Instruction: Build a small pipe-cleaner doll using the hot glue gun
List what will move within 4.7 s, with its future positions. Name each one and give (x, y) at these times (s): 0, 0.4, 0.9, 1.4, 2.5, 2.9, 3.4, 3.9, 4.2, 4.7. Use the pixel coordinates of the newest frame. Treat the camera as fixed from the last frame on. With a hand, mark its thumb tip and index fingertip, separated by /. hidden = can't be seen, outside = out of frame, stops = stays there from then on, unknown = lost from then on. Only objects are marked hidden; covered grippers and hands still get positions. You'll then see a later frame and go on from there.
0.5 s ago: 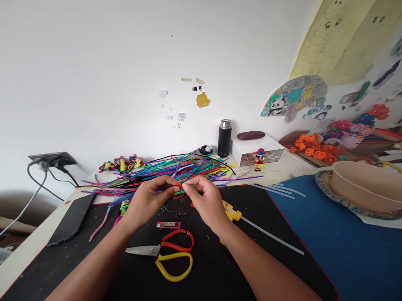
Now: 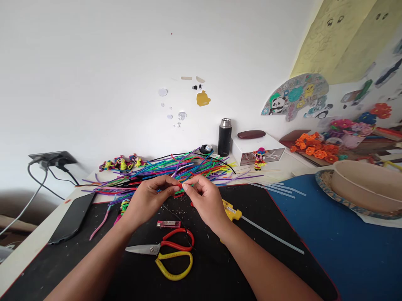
small red pipe-cleaner piece with white tip: (181, 186) (181, 185) (175, 178) (181, 181) (180, 183) (181, 186) (181, 186) (182, 201) (184, 203) (184, 204)
left hand: (180, 187)/(179, 189) (182, 186)/(180, 188) (176, 180)/(175, 181) (179, 184)/(179, 185) (181, 185)/(179, 185) (183, 188)/(181, 188) (181, 187)/(180, 188) (183, 201)/(182, 203) stops
right hand: (185, 184)/(186, 189) (185, 184)/(186, 188) (188, 178)/(185, 181) (186, 181)/(185, 184) (188, 179)/(186, 183) (185, 182)/(185, 185) (189, 177)/(188, 182) (194, 173)/(193, 178) (181, 186)/(181, 192) (177, 194)/(175, 199)

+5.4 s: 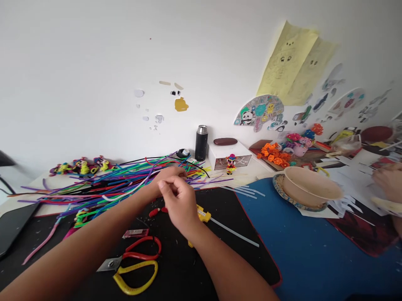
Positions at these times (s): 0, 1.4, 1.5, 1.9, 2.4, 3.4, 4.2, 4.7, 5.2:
yellow pipe cleaner: hidden (179, 140) (169, 149) (134, 189) (137, 212) (153, 187) (146, 185) (147, 185) (135, 164)
right hand: (162, 181)/(160, 186) (141, 202)/(138, 202) (144, 198)/(140, 201) (152, 188)/(151, 194) (161, 180)/(159, 191) (188, 164)/(178, 173) (176, 170)/(170, 183) (178, 168)/(170, 180) (182, 168)/(172, 174)

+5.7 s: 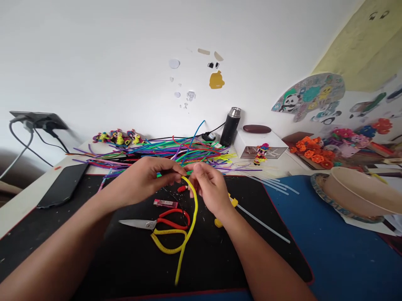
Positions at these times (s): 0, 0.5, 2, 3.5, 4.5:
small red pipe-cleaner piece with white tip: (191, 189) (191, 189) (178, 154) hidden hidden
yellow pipe cleaner: (194, 219) (202, 198) (196, 203) (193, 208) (192, 206)
left hand: (180, 176)/(183, 177) (188, 172)/(189, 173) (182, 158)/(183, 156) (190, 189)/(188, 199) (186, 175)/(192, 173)
right hand: (195, 163)/(185, 173) (203, 155)/(192, 166) (188, 164)/(179, 176) (185, 167)/(175, 180) (190, 167)/(185, 179)

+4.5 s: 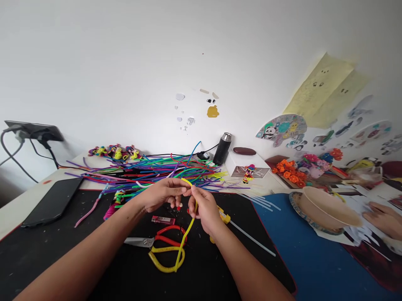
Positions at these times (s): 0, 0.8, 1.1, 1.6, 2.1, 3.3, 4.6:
yellow pipe cleaner: (192, 221) (196, 238) (196, 242) (164, 221) (167, 240) (124, 223) (183, 268)
yellow hot glue gun: (222, 217) (222, 217) (222, 217) (222, 217) (222, 217) (218, 218) (219, 205)
left hand: (189, 191)/(192, 189) (189, 197)/(190, 195) (192, 198)/(197, 197) (186, 181)/(185, 188) (191, 188)/(191, 194) (186, 183)/(183, 193) (213, 237)/(212, 244)
right hand: (192, 184)/(186, 195) (195, 195)/(188, 207) (196, 197)/(188, 209) (196, 207)/(190, 216) (179, 208)/(182, 207) (222, 225)/(224, 232) (219, 206)/(213, 219)

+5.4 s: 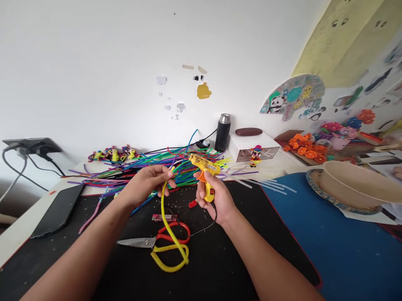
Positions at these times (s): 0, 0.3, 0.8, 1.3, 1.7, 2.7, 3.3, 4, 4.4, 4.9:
yellow pipe cleaner: (166, 222) (183, 206) (181, 215) (183, 222) (186, 214) (178, 212) (182, 212) (182, 220) (180, 224) (180, 226)
yellow hot glue gun: (206, 169) (205, 168) (199, 174) (202, 174) stops
right hand: (206, 171)/(194, 177) (207, 171)/(193, 180) (197, 177)/(192, 191) (198, 177)/(197, 193) (198, 177)/(198, 197) (198, 178)/(199, 199) (197, 178)/(200, 201) (198, 177)/(202, 203) (198, 178)/(200, 201) (196, 180)/(198, 201)

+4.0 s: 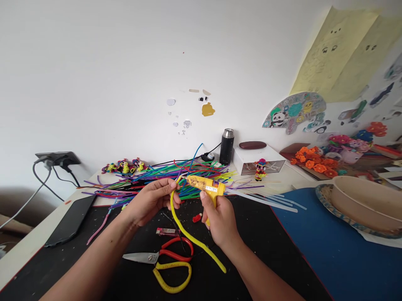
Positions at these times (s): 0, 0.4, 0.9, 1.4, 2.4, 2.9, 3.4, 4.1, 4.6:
yellow pipe cleaner: (185, 233) (183, 237) (183, 240) (184, 229) (179, 243) (178, 242) (178, 227) (175, 224) (175, 224)

